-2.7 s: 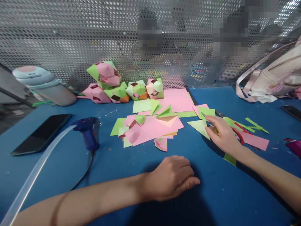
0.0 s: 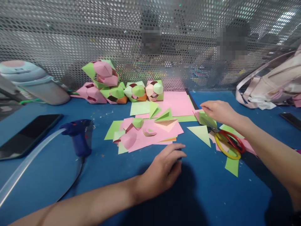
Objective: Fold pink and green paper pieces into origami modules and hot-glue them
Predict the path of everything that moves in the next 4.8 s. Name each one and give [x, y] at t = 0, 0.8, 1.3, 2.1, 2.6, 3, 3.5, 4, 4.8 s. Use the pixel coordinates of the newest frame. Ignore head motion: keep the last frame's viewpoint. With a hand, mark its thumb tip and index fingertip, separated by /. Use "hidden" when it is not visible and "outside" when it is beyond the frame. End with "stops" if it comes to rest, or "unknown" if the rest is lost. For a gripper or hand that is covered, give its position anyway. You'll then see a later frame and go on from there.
creased green paper square: [165, 116] [165, 116] [185, 124] [180, 148] [182, 156] [180, 157] [180, 160] stops
left hand: [179, 163]/[187, 158] [176, 158]/[184, 154] [168, 137]/[167, 131] [171, 151]/[179, 142] [168, 152]/[175, 152] [165, 151]/[171, 153] [166, 151]/[171, 155] stops
right hand: [204, 109]/[201, 108] [174, 113]/[167, 108] [191, 127]/[194, 133] [189, 146]/[184, 141] [191, 150]/[186, 154] [190, 152]/[182, 154] [188, 157]/[181, 156] [190, 161]/[183, 161] [191, 162]/[186, 163]

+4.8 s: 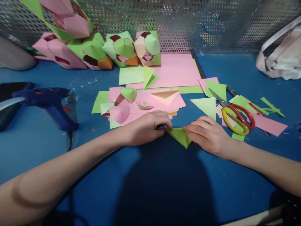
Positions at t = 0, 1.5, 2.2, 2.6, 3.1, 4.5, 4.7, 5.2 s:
left hand: [164, 128]/[170, 132] [162, 129]/[169, 133] [163, 129]/[169, 133] [163, 129]/[170, 133] [163, 128]/[169, 132] [185, 159]/[184, 142] [183, 156]/[175, 142] [182, 155]/[173, 143]
right hand: [192, 137]/[187, 138] [191, 144]/[184, 142] [191, 143]/[187, 142] [193, 144]/[187, 143] [194, 152]/[187, 145] [190, 148]/[185, 135] [197, 146]/[193, 137] [210, 143]/[205, 139]

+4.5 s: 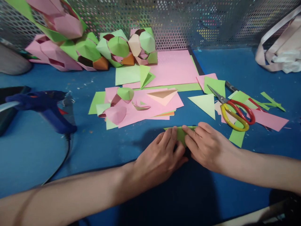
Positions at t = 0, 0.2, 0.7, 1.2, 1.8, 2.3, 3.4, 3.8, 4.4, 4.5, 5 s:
creased green paper square: [181, 134] [182, 134] [185, 134] [186, 135] [184, 128] [188, 133] [186, 134] [185, 137] stops
left hand: [184, 158]/[183, 140] [182, 155]/[174, 141] [181, 154]/[172, 142] [174, 140]/[176, 133] [170, 130]/[172, 130] [173, 137]/[177, 137] [166, 129]/[168, 132] [165, 129]/[169, 131] [166, 130]/[170, 131] [166, 130]/[171, 131] [178, 144]/[181, 142]
right hand: [189, 146]/[184, 134] [196, 144]/[192, 135] [209, 140]/[204, 137] [206, 135]/[204, 136] [193, 131]/[193, 109] [192, 126]/[189, 106] [197, 127]/[188, 121] [197, 131]/[191, 132] [197, 139]/[188, 138] stops

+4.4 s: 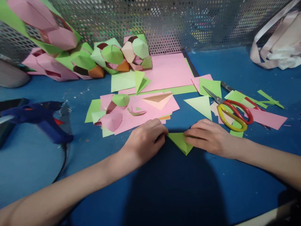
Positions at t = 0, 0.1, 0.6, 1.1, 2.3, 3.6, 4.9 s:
left hand: [162, 134]/[167, 136] [162, 134]/[168, 135] [175, 149]/[178, 146] [176, 154]/[182, 151] [178, 158]/[186, 155] [178, 159]/[180, 147] [172, 146]/[177, 135]
right hand: [194, 143]/[185, 141] [194, 143]/[186, 141] [192, 143]/[186, 141] [192, 144]/[187, 142] [204, 135]/[198, 136] [209, 148]/[198, 135] [198, 137]/[194, 132]

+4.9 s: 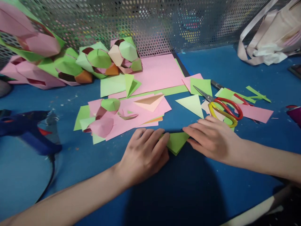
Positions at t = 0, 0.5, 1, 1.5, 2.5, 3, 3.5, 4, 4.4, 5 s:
creased green paper square: [177, 142] [172, 139] [173, 134] [173, 136] [172, 141] [171, 143] [172, 145] stops
left hand: [165, 147]/[169, 136] [160, 140]/[164, 138] [162, 139]/[163, 135] [161, 132]/[160, 131] [154, 135]/[161, 133] [155, 134]/[163, 132] [159, 138]/[169, 137] [162, 142]/[166, 139] [160, 141]/[165, 138] [158, 145]/[168, 133]
right hand: [190, 136]/[187, 132] [182, 135]/[184, 114] [180, 136]/[178, 106] [183, 135]/[175, 111] [182, 134]/[171, 120] [183, 137]/[169, 132] [181, 138]/[168, 133] [186, 137]/[177, 131] [195, 135]/[184, 129] [211, 105]/[218, 111]

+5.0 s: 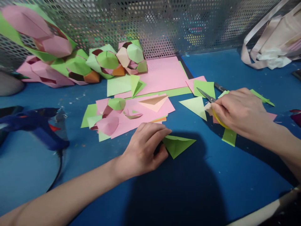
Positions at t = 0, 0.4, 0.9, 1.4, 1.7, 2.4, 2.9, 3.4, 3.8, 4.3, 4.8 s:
creased green paper square: [177, 145] [177, 145] [177, 145] [175, 135] [172, 134] [167, 129] [169, 128] [170, 133] [171, 133] [168, 131] [166, 131]
left hand: [162, 144]/[172, 133] [155, 133]/[165, 129] [165, 142]/[172, 129] [163, 132]/[165, 131] [167, 132]/[167, 132] [164, 127]/[164, 120] [166, 127]/[166, 120] [165, 130]/[166, 125] [165, 133]/[169, 128] [165, 125]/[168, 122] [163, 124]/[161, 120]
right hand: [215, 107]/[221, 113] [221, 98]/[223, 101] [223, 103]/[220, 108] [188, 132]/[185, 116] [186, 131]/[183, 112] [192, 116]/[188, 116] [189, 118]/[185, 119] [178, 124]/[176, 122] [178, 123]/[174, 119] [177, 124]/[181, 124] [175, 129]/[177, 126]

